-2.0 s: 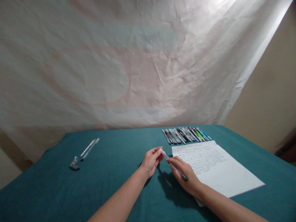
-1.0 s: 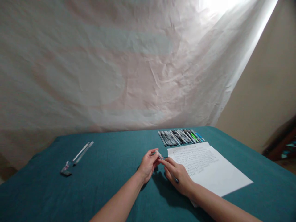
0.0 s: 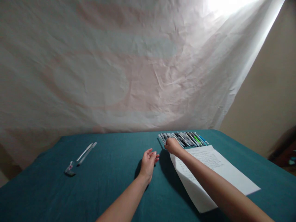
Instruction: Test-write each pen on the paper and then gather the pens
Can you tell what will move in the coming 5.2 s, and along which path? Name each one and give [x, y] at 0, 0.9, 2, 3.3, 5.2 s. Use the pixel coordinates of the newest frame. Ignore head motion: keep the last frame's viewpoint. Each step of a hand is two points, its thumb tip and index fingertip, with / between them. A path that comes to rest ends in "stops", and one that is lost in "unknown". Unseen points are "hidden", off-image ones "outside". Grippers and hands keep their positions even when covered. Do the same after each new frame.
left hand: [155, 152]/[152, 150] [158, 153]/[155, 151] [160, 153]/[159, 151] stops
right hand: [167, 145]/[167, 146] [169, 173]/[165, 175] [173, 172]/[173, 172] [168, 140]/[176, 137] [169, 142]/[172, 135]

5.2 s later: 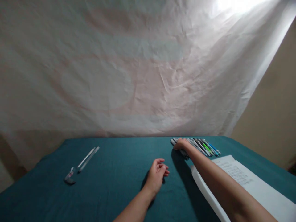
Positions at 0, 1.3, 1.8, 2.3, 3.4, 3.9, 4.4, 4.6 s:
bunch of grey and black pens: [180, 148] [148, 168] [116, 159] [100, 153] [101, 161] [98, 162] [102, 160] [102, 161]
left hand: [166, 166]/[164, 162] [147, 153]/[150, 155] [122, 150]/[122, 152] [106, 153]/[103, 150] [110, 151]/[104, 149] [106, 151]/[102, 151] [108, 150]/[108, 151] [107, 150]/[105, 151]
right hand: [176, 149]/[178, 142] [146, 172]/[143, 157] [151, 197]/[149, 174] [155, 198]/[148, 187] stops

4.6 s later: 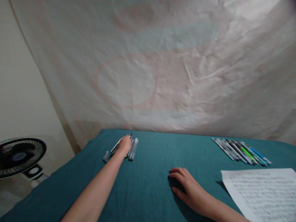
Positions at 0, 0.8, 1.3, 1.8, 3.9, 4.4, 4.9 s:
bunch of grey and black pens: [128, 148] [125, 148] [125, 147] [123, 147] [120, 146] stops
left hand: [132, 139]/[130, 140] [139, 146]/[135, 139] [135, 147]/[135, 140] [132, 144]/[130, 138] [170, 167]/[168, 158] unknown

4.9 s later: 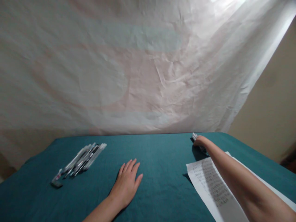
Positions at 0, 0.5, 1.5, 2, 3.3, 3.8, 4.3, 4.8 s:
bunch of mixed-color pens: hidden [172, 142] [101, 155] [99, 157] [101, 158] [100, 159] stops
left hand: [141, 176]/[141, 164] [141, 171]/[140, 159] [110, 154]/[109, 150] [109, 150]/[101, 147] [112, 155]/[108, 147] [111, 156]/[106, 148] [112, 155]/[109, 153] [112, 153]/[107, 154]

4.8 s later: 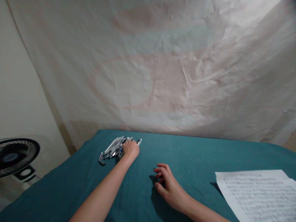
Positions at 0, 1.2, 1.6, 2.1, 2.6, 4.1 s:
clear pen cap: hidden [153, 147] [151, 149] [152, 148] [150, 143] [145, 142]
left hand: [139, 145]/[135, 145] [154, 148]/[155, 149] [152, 150]/[153, 152] [153, 150]/[154, 152] [150, 152]/[152, 151] [154, 152]/[154, 153]
right hand: [160, 185]/[154, 174] [153, 143]/[151, 148] [152, 145]/[151, 151] [153, 145]/[152, 150] [150, 140]/[150, 141] [152, 146]/[153, 151]

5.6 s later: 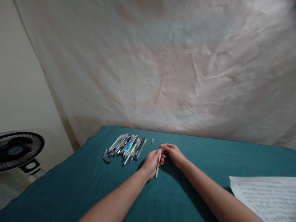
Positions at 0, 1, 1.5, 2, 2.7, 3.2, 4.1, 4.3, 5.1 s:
white pen: [159, 163] [159, 163] [159, 163] [159, 163] [154, 158] [154, 158] [156, 160] [159, 163] [155, 160]
dark pen refill: hidden hidden hidden hidden hidden hidden [155, 143] [163, 140] [155, 143]
left hand: [161, 150]/[164, 153] [162, 150]/[164, 153] [162, 150]/[164, 153] [162, 150]/[164, 153] [151, 146]/[153, 148] [152, 146]/[154, 148] [157, 147]/[158, 150] [161, 150]/[162, 153] [156, 148]/[158, 149]

